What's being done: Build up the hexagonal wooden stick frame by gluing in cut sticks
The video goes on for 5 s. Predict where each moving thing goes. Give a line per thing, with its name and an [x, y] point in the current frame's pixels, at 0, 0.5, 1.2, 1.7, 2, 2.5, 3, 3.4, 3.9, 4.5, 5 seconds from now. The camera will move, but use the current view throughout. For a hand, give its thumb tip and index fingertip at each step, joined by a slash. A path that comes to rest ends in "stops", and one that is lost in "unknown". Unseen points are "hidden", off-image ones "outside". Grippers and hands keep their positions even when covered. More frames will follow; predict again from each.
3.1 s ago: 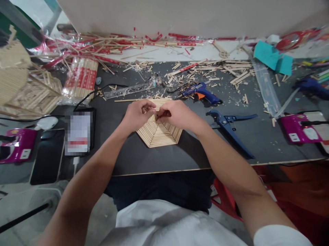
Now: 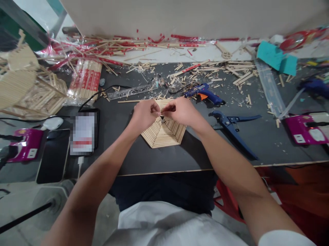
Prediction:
short wooden stick piece: [161, 112] [162, 112] [159, 110] [160, 111] hidden hidden hidden [163, 99] [162, 99] [163, 99] [163, 102]
dark blue ratchet cutter: [232, 126] [232, 126] [232, 126] [232, 126] [232, 126] [232, 126] [232, 126] [232, 126] [232, 126] [235, 130] [181, 115]
left hand: [159, 114]/[158, 114] [156, 114]/[159, 115] [157, 113]/[158, 111] [156, 115]/[156, 112] [154, 115]/[158, 115] [154, 115]/[157, 113] [155, 113]/[155, 112] [163, 104]/[164, 102] [162, 99]/[159, 100] [162, 101]/[155, 100] [166, 104]/[150, 101]
right hand: [164, 115]/[162, 115] [164, 113]/[163, 114] [162, 114]/[162, 115] [163, 114]/[162, 115] [165, 114]/[163, 116] [164, 115]/[163, 118] [165, 114]/[163, 115] [162, 100]/[164, 107] [201, 110]/[202, 109] [237, 139]/[237, 127] [184, 129]/[183, 131]

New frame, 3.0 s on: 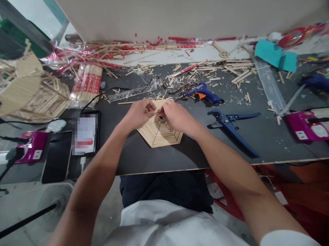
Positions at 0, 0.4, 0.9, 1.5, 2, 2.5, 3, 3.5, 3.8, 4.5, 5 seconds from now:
short wooden stick piece: hidden [161, 100] [159, 100] [161, 100] [161, 102] [158, 105] [156, 104] [156, 105] [156, 105] [156, 106] [154, 108]
dark blue ratchet cutter: [230, 125] [230, 125] [230, 125] [234, 128] [178, 114] [173, 115] [171, 115] [170, 116] [169, 114] [169, 115] [166, 116]
left hand: [153, 113]/[154, 112] [161, 104]/[162, 103] [159, 99]/[157, 101] [160, 101]/[152, 101] [164, 104]/[148, 102] [165, 107]/[147, 103] [165, 109]/[155, 102] [163, 111]/[158, 105] [162, 112]/[158, 105] [164, 112]/[161, 110] [164, 112]/[159, 111]
right hand: [164, 114]/[162, 115] [159, 101]/[162, 107] [198, 109]/[198, 108] [236, 137]/[237, 125] [182, 129]/[181, 130] [175, 130]/[175, 128] [175, 130]/[174, 126] [170, 125]/[178, 131] [175, 123]/[178, 133] [173, 126]/[176, 134] [172, 127]/[174, 135]

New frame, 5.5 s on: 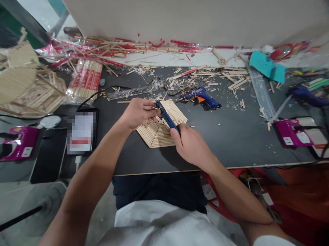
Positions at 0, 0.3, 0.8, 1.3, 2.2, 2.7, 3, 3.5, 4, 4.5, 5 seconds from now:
dark blue ratchet cutter: [167, 117] [167, 117] [167, 116] [169, 115] [230, 124] [236, 121] [241, 123] stops
blue glue gun with orange trigger: [202, 96] [202, 96] [202, 96] [202, 96] [202, 96] [202, 96] [200, 95] [192, 92] [181, 98] stops
left hand: [164, 115]/[160, 112] [163, 114]/[160, 112] [161, 113]/[160, 111] [163, 112]/[161, 110] [154, 107]/[155, 103] [152, 105]/[153, 104] [151, 105]/[152, 105] [149, 106]/[150, 106] stops
right hand: [171, 129]/[174, 133] [172, 128]/[176, 133] [172, 128]/[177, 133] [174, 128]/[176, 133] [228, 132]/[245, 125] [229, 124]/[242, 117] [195, 104]/[205, 98] [191, 102]/[196, 93] [182, 108]/[183, 98] stops

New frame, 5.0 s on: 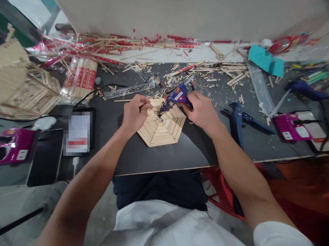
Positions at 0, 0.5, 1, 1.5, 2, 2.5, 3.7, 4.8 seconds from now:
short wooden stick piece: [150, 104] [150, 104] [150, 105] [151, 105] [152, 108] [159, 110] [165, 109] [161, 111]
blue glue gun with orange trigger: [178, 96] [182, 94] [183, 95] [182, 95] [207, 89] [207, 94] stops
left hand: [146, 105]/[148, 105] [147, 106]/[148, 105] [148, 105]/[149, 105] [148, 106]/[150, 106] [147, 108]/[150, 109] [157, 111]/[155, 111] [163, 112]/[168, 106] [158, 112]/[160, 114]
right hand: [183, 105]/[181, 97] [188, 104]/[184, 93] [189, 104]/[183, 94] [190, 104]/[184, 95] [198, 99]/[209, 92] [159, 115]/[156, 109] [165, 111]/[169, 107] [162, 111]/[163, 110]

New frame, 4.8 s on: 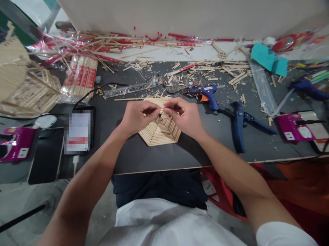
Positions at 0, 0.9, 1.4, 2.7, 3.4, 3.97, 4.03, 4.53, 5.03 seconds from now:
left hand: [158, 111]/[160, 113] [157, 112]/[157, 114] [152, 110]/[153, 112] [154, 111]/[154, 113] [155, 115]/[159, 113] [155, 116]/[158, 115] [155, 116]/[158, 115] [153, 115]/[156, 117] unknown
right hand: [162, 110]/[163, 109] [161, 112]/[159, 114] [162, 112]/[159, 116] [161, 113]/[159, 116] [167, 111]/[163, 112] [163, 112]/[162, 113] [163, 112]/[162, 113] [164, 111]/[163, 113] [168, 105]/[168, 109]

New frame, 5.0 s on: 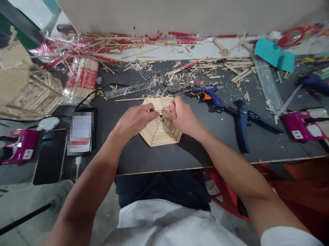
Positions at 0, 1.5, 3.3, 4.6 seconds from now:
right hand: [170, 104]/[169, 108] [183, 99]/[178, 100] [176, 107]/[180, 106] [173, 112]/[174, 115]

